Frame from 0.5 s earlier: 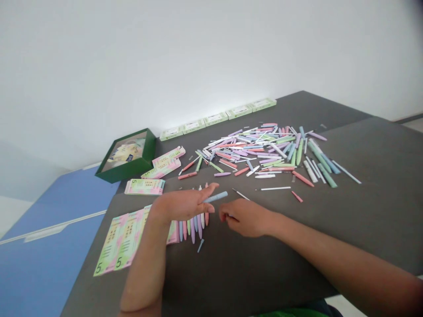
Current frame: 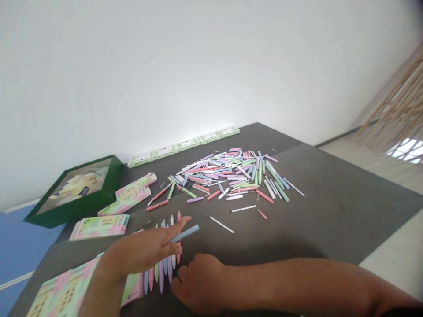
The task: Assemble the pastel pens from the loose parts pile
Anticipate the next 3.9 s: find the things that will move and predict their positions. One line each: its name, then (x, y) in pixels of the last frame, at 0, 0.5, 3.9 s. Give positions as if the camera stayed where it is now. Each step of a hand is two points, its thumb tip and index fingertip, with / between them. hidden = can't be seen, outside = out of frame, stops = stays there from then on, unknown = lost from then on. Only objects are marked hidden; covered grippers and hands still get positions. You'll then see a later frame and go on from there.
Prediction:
white ink refill: (220, 223) (214, 210) (220, 207)
right hand: (185, 295)/(183, 287) (224, 216)/(220, 214) (229, 204)/(225, 202)

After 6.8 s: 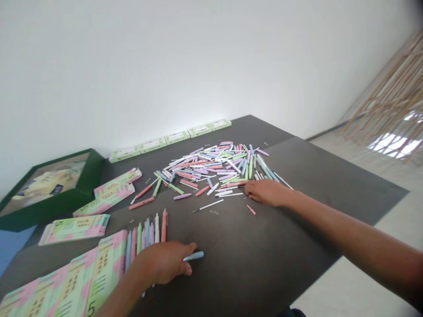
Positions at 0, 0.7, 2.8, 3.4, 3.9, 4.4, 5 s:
white ink refill: (208, 206) (203, 210) (200, 199) stops
left hand: (188, 271)/(195, 248) (189, 272)/(194, 252) (189, 276)/(195, 256) (190, 274)/(196, 252) (191, 274)/(194, 258) (191, 273)/(196, 254) (190, 274)/(197, 248)
right hand: (251, 197)/(250, 198) (217, 208)/(221, 208) (218, 217)/(214, 216) (209, 211)/(213, 209) (212, 213)/(210, 211) (218, 203)/(212, 201) (216, 200)/(215, 202)

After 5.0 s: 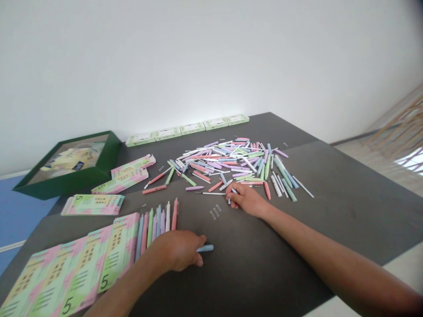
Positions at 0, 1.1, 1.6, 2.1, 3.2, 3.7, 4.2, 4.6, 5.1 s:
small blue pen plunger: (229, 201) (221, 202) (218, 202) (219, 203) (221, 203) stops
right hand: (229, 196)/(228, 198) (225, 200)/(225, 200) (222, 200)/(221, 201) (223, 201)/(221, 202) (225, 200)/(224, 200) stops

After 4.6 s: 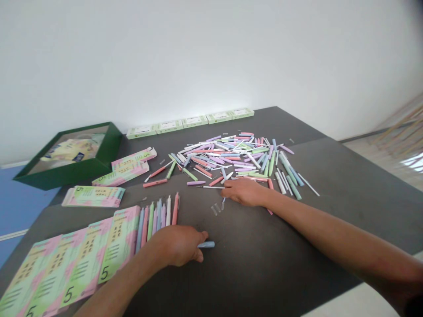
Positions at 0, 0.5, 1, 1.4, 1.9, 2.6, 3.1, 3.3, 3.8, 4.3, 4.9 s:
right hand: (228, 197)/(226, 197) (228, 198)/(226, 198) (227, 198)/(225, 198) (227, 199)/(226, 198) (228, 199)/(226, 199) (228, 201)/(227, 200) (228, 204)/(226, 194) (225, 218)/(227, 196) (223, 214)/(224, 200) stops

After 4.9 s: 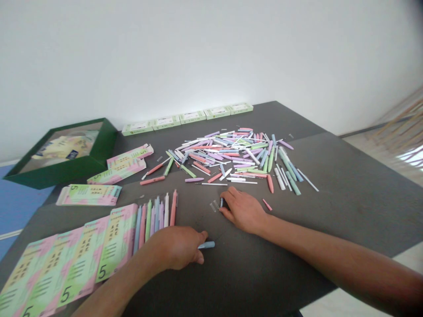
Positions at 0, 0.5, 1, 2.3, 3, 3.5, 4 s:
small blue pen plunger: (221, 202) (221, 203) (221, 203) (233, 187) (235, 185) (216, 197) (214, 197)
light blue pen grip section: hidden hidden hidden (239, 185) (244, 179) (221, 188) (217, 186)
right hand: (222, 209)/(223, 201) (223, 210)/(223, 201) (223, 210)/(222, 200) (235, 188)/(233, 186) (239, 181)/(238, 179) (218, 193)/(216, 192) (213, 192)/(214, 194)

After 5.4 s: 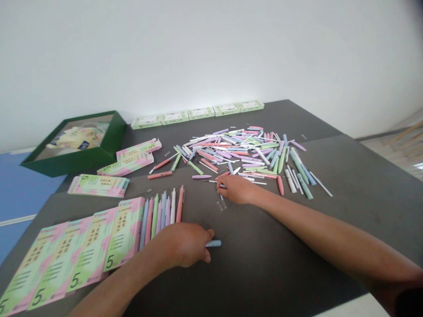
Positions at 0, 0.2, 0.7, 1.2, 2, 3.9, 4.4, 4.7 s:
small blue pen plunger: (221, 196) (223, 198) (225, 194) (225, 194) (228, 198) (235, 183) (237, 185) (239, 184)
light blue pen grip section: (223, 187) (223, 187) (232, 185) hidden hidden (249, 197) (248, 194) (248, 193)
right hand: (221, 190)/(222, 193) (221, 191)/(222, 192) (228, 191)/(225, 186) (235, 207)/(219, 189) (233, 204)/(224, 195) (239, 187)/(229, 181) (239, 178)/(231, 181) (239, 177)/(234, 182)

